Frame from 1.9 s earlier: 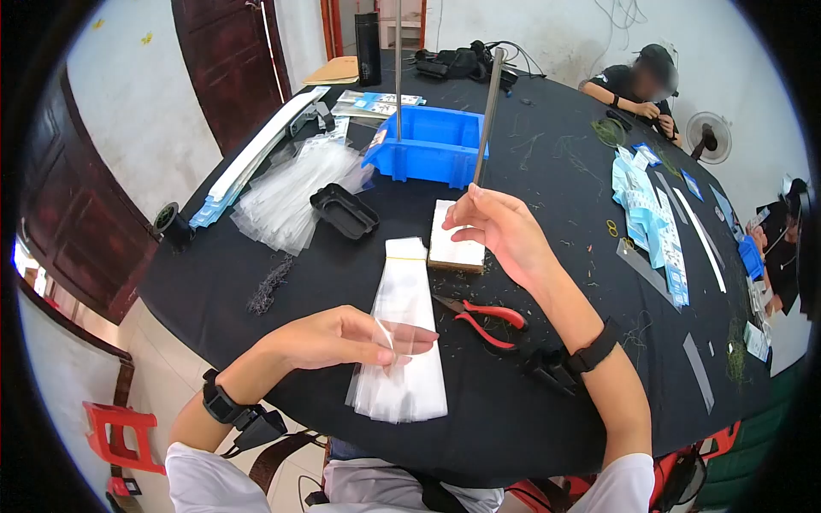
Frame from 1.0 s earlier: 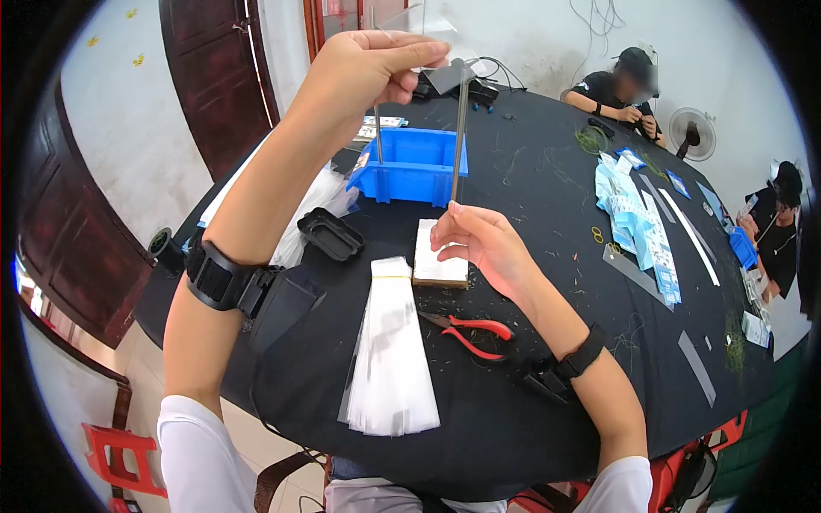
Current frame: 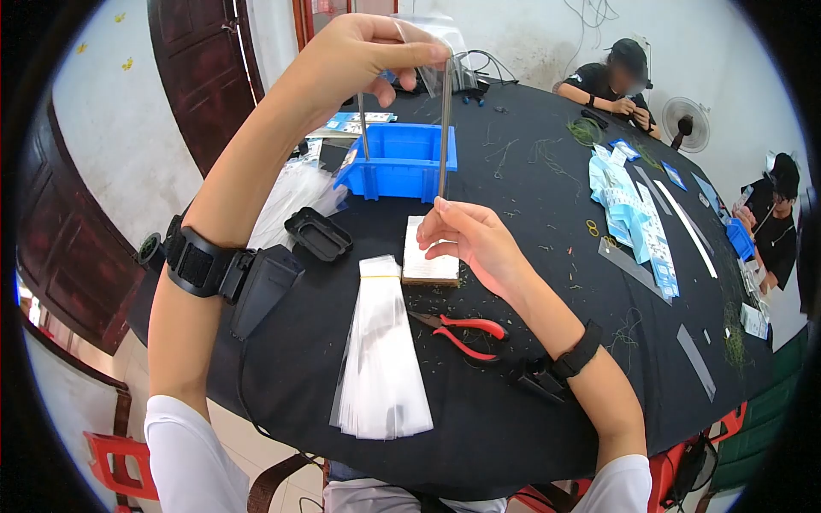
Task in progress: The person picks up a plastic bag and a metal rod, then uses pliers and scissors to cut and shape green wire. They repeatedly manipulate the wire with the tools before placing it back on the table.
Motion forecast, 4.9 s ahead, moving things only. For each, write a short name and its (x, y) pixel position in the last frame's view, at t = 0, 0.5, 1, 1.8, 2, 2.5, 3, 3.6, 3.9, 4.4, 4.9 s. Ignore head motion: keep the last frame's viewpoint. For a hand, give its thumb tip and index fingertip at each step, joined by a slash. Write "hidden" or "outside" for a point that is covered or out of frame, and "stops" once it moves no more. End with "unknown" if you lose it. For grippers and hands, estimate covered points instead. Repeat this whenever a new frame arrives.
clear plastic bag: (434, 45) (453, 124) (454, 132) (455, 136) (456, 141) hidden hidden (267, 219) (275, 213) hidden hidden
thin green wire: hidden hidden hidden hidden hidden hidden hidden hidden hidden (501, 176) (568, 119)
left hand: (448, 52)/(440, 60) (457, 169)/(455, 164) (447, 210)/(445, 207) (450, 217)/(450, 217) (452, 218)/(450, 218) (404, 0)/(436, 53) outside/(224, 7) (253, 240)/(250, 233) (258, 246)/(250, 234) (251, 229)/(245, 227) (307, 266)/(306, 258)
right hand: (441, 197)/(425, 230) (451, 190)/(428, 222) (487, 191)/(479, 181) (458, 58)/(455, 62) (462, 60)/(466, 66) outside (515, 53)/(507, 12) (543, 182)/(543, 156) (554, 186)/(556, 188) (502, 175)/(507, 174) (570, 114)/(568, 111)

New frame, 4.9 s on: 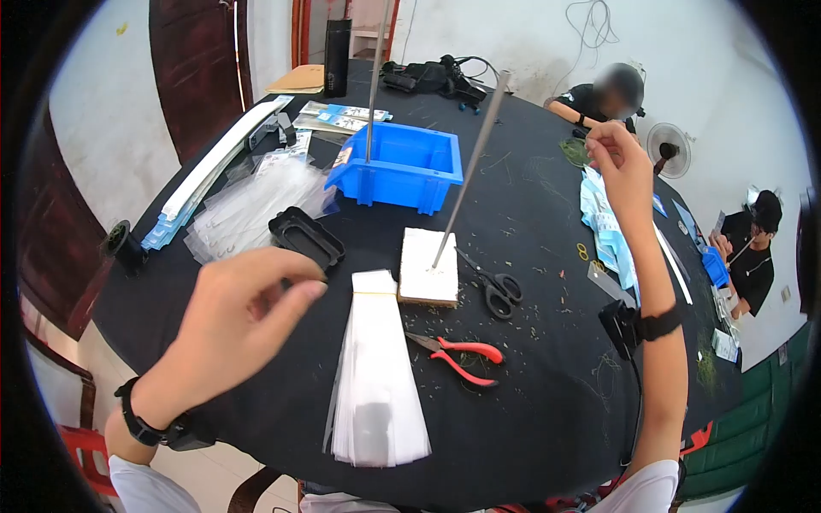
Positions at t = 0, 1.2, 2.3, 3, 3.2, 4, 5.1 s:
thin green wire: (588, 149) (477, 320) (505, 310) (532, 338) (505, 321) (460, 347) (455, 347)
left hand: (311, 289)/(309, 279) (444, 355)/(447, 360) (463, 382)/(478, 312) (490, 395)/(505, 343) (456, 307)/(468, 350) (449, 350)/(453, 352) (438, 355)/(446, 345)
right hand: (590, 144)/(588, 141) (530, 288)/(526, 273) (560, 306)/(552, 285) (565, 336)/(560, 312) (533, 312)/(534, 290) (480, 354)/(475, 333) (474, 347)/(474, 336)

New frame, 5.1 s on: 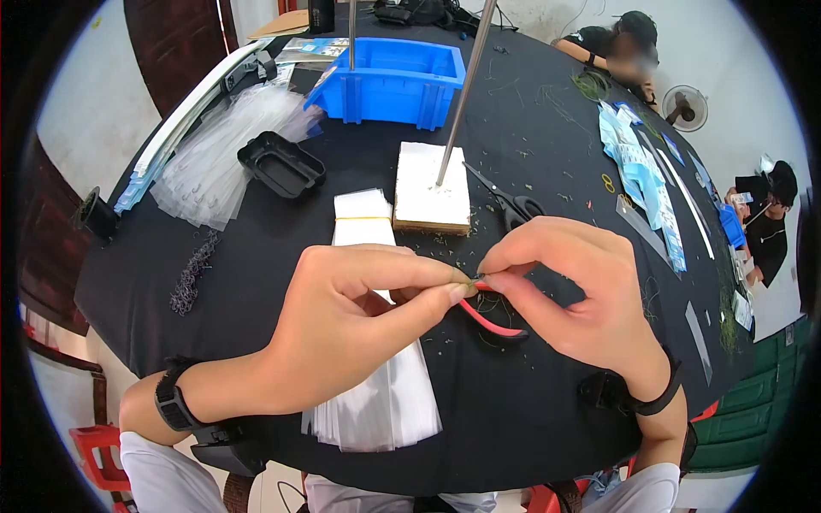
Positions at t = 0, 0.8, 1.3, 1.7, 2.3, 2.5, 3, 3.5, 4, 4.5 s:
thin green wire: (473, 282) (472, 300) (475, 305) (470, 298) (471, 297) (469, 290) (433, 242) (428, 234) (427, 239) (427, 241)
red-handled pliers: (480, 312) (480, 312) (480, 312) (480, 312) (480, 312) (480, 312) (479, 262) (491, 240) (486, 251) (489, 249)
left hand: (448, 294)/(460, 279) (427, 316)/(458, 299) (423, 320)/(455, 305) (428, 307)/(456, 292) (454, 309)/(461, 303) (448, 299)/(458, 293) (418, 254)/(432, 255) (415, 242)/(429, 247) (413, 245)/(428, 250) (412, 251)/(421, 250)
right hand: (500, 282)/(501, 264) (485, 306)/(482, 294) (487, 303)/(479, 303) (487, 295)/(484, 287) (486, 294)/(489, 279) (486, 285)/(493, 266) (488, 290)/(515, 281) (491, 277)/(489, 250) (494, 284)/(495, 257) (494, 283)/(498, 257)

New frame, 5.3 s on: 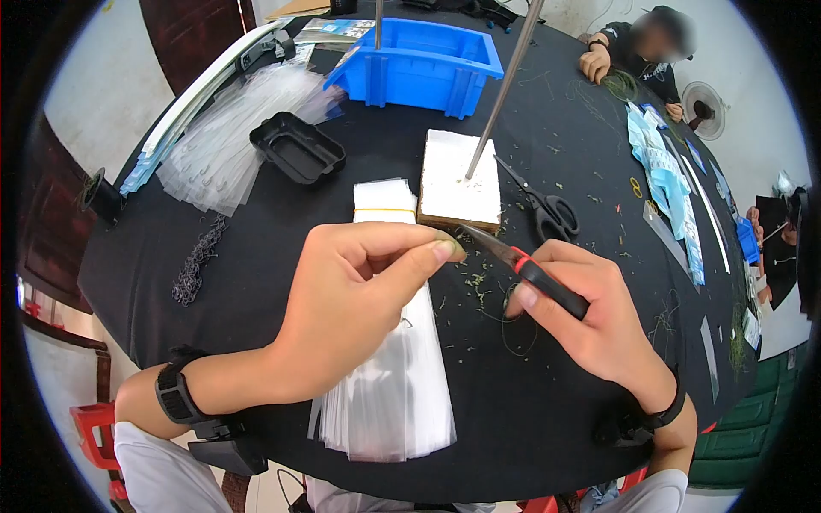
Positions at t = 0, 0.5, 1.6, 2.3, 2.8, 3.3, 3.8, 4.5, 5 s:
thin green wire: (457, 242) (458, 239) (458, 259) (461, 246) (461, 241) (460, 248) (464, 251) (494, 308) (496, 315)
red-handled pliers: (520, 262) (516, 278) (508, 296) (517, 284) (526, 270) (520, 278) (532, 280) (548, 269) (544, 304)
left hand: (445, 249)/(453, 252) (440, 249)/(449, 244) (441, 271)/(449, 261) (438, 260)/(447, 246) (439, 255)/(445, 244) (442, 261)/(444, 249) (439, 267)/(448, 253) (464, 313)/(472, 303) (477, 320)/(486, 308)
right hand: (525, 292)/(519, 292) (519, 312)/(499, 313) (503, 330)/(513, 331) (516, 319)/(514, 323) (523, 309)/(523, 284) (515, 318)/(518, 303) (515, 312)/(527, 313) (510, 322)/(516, 293) (526, 319)/(531, 303)

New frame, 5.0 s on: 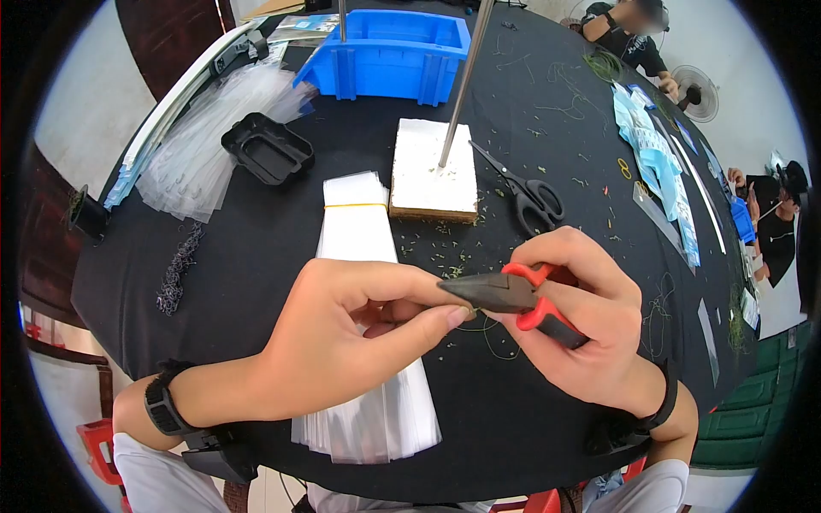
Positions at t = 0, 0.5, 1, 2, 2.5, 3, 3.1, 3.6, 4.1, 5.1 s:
thin green wire: (471, 312) (468, 317) (426, 229) (417, 212) (430, 226) (435, 231) (433, 232) (431, 232) (429, 233) (425, 228)
red-handled pliers: (523, 298) (511, 300) (501, 273) (503, 278) (486, 308) (497, 309) (493, 307) (490, 303) (486, 300) (491, 293)
left hand: (449, 318)/(460, 304) (442, 317)/(452, 303) (391, 254)/(403, 236) (380, 239)/(395, 210) (391, 251)/(415, 222) (397, 258)/(419, 231) (398, 256)/(416, 232) (398, 258)/(413, 236) (400, 259)/(415, 240) (401, 250)/(411, 231)
right hand: (505, 314)/(508, 297) (502, 315)/(508, 292) (486, 317)/(493, 282) (502, 327)/(468, 317) (486, 350)/(459, 362) (492, 345)/(489, 374) (489, 347)/(485, 366) (480, 349)/(484, 356) (479, 347)/(481, 344) (491, 335)/(481, 335)

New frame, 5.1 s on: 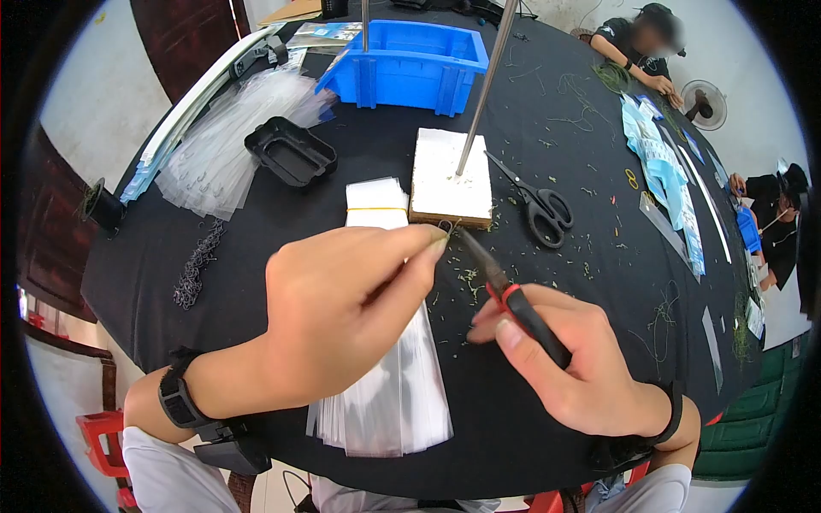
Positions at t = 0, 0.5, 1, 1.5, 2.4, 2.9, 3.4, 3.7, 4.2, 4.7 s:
thin green wire: (446, 230) (456, 237) (460, 247) (455, 245) (475, 277) (472, 270) (443, 230) (435, 224) (435, 221) (427, 216)
red-handled pliers: (505, 291) (516, 275) (523, 283) (522, 282) (486, 313) stops
black scissors: (538, 205) (538, 205) (538, 205) (538, 205) (538, 205) (530, 197) (548, 212) (518, 274) (496, 292) (499, 289)
left hand: (424, 249)/(434, 232) (433, 243)/(446, 245) (434, 255)/(443, 259) (431, 254)/(439, 250) (454, 278)/(458, 269) (446, 276)/(446, 271) (427, 232)/(430, 238) (422, 214)/(426, 225) (413, 210)/(425, 230) (405, 207)/(418, 229)
right hand: (505, 330)/(495, 331) (500, 315)/(508, 285) (505, 321)/(518, 337) (504, 318)/(519, 346) (483, 306)/(490, 284) (539, 236)/(547, 223) (552, 241)/(561, 231) (522, 319)/(532, 286) (517, 348)/(516, 303) (515, 342)/(515, 293)

